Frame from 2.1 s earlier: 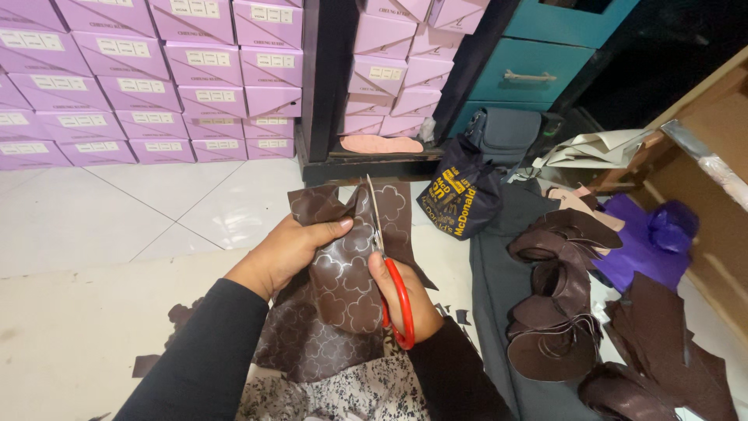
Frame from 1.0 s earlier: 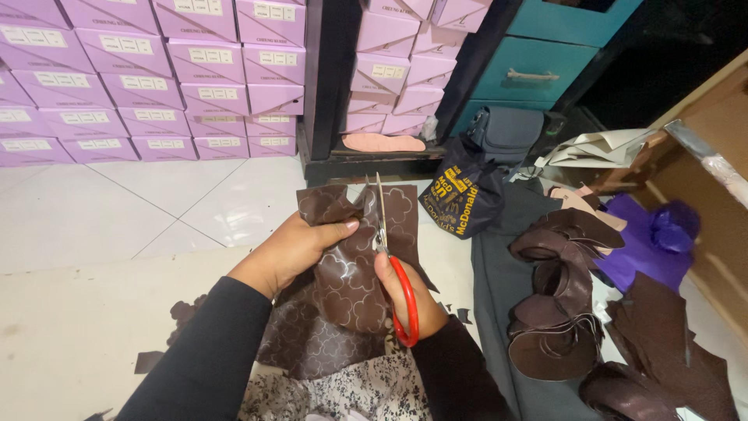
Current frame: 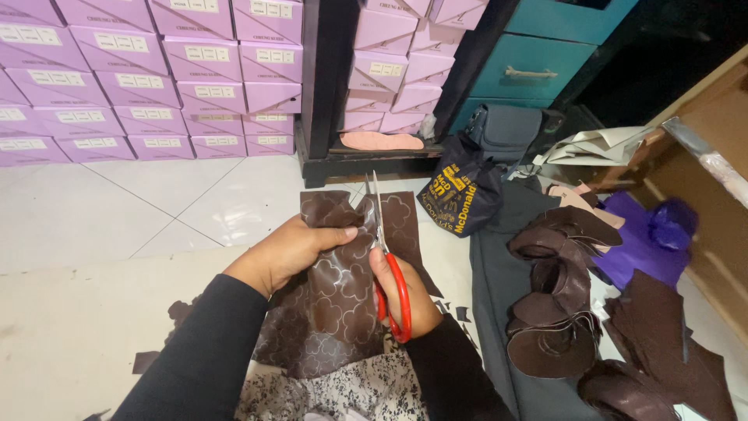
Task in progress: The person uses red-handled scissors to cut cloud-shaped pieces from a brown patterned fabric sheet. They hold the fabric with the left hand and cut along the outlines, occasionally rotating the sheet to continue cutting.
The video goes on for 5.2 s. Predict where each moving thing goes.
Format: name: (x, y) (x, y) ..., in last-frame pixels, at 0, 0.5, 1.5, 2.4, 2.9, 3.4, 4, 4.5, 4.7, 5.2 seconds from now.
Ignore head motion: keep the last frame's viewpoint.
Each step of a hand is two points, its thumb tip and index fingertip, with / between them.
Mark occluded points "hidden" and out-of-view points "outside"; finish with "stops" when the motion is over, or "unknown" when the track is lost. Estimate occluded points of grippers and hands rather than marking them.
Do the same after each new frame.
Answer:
red-handled scissors: (385, 253) (382, 251) (432, 234) (381, 255) (365, 262) (367, 260) (369, 259) stops
brown patterned fabric sheet: (351, 257) (346, 261) (352, 244) (292, 159) (283, 149) (290, 147) (286, 143) (307, 158) (306, 154) (303, 148)
left hand: (350, 232)/(357, 228) (348, 233)/(354, 229) (335, 209)/(344, 218) (307, 187)/(306, 174) (309, 192)/(302, 170) (317, 193)/(307, 167) (310, 189)/(300, 162) (327, 200)/(324, 180) (326, 198)/(322, 173) (324, 194)/(314, 161)
right hand: (379, 247)/(373, 285) (376, 248)/(371, 282) (391, 246)/(390, 221) (363, 264)/(363, 283) (355, 271)/(358, 294) (360, 267)/(362, 293) (361, 265)/(371, 297) (364, 265)/(365, 293) (365, 261)/(366, 289) (364, 262)/(368, 288)

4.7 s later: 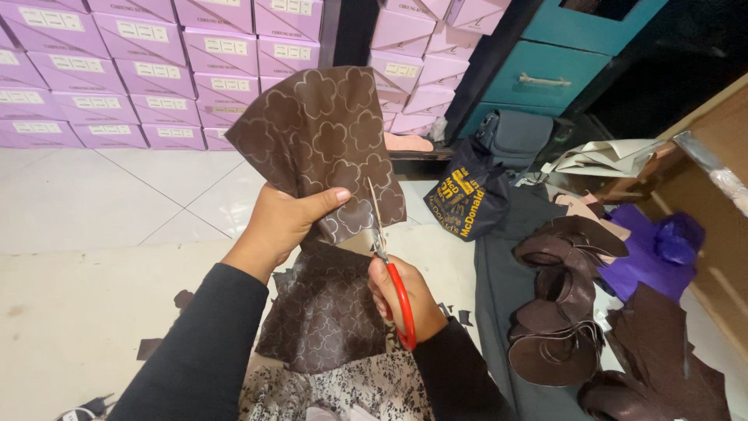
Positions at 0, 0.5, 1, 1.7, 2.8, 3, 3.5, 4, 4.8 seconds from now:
brown patterned fabric sheet: (325, 150) (323, 144) (328, 152) (322, 145) (313, 142) (318, 147) (319, 151) (319, 149) (334, 164)
left hand: (343, 195)/(339, 170) (342, 191)/(332, 158) (346, 198)/(338, 161) (347, 195)/(333, 152) (337, 193)/(325, 151) (339, 196)/(331, 159) (339, 197)/(331, 155) (339, 196)/(330, 155) (345, 209)/(342, 172)

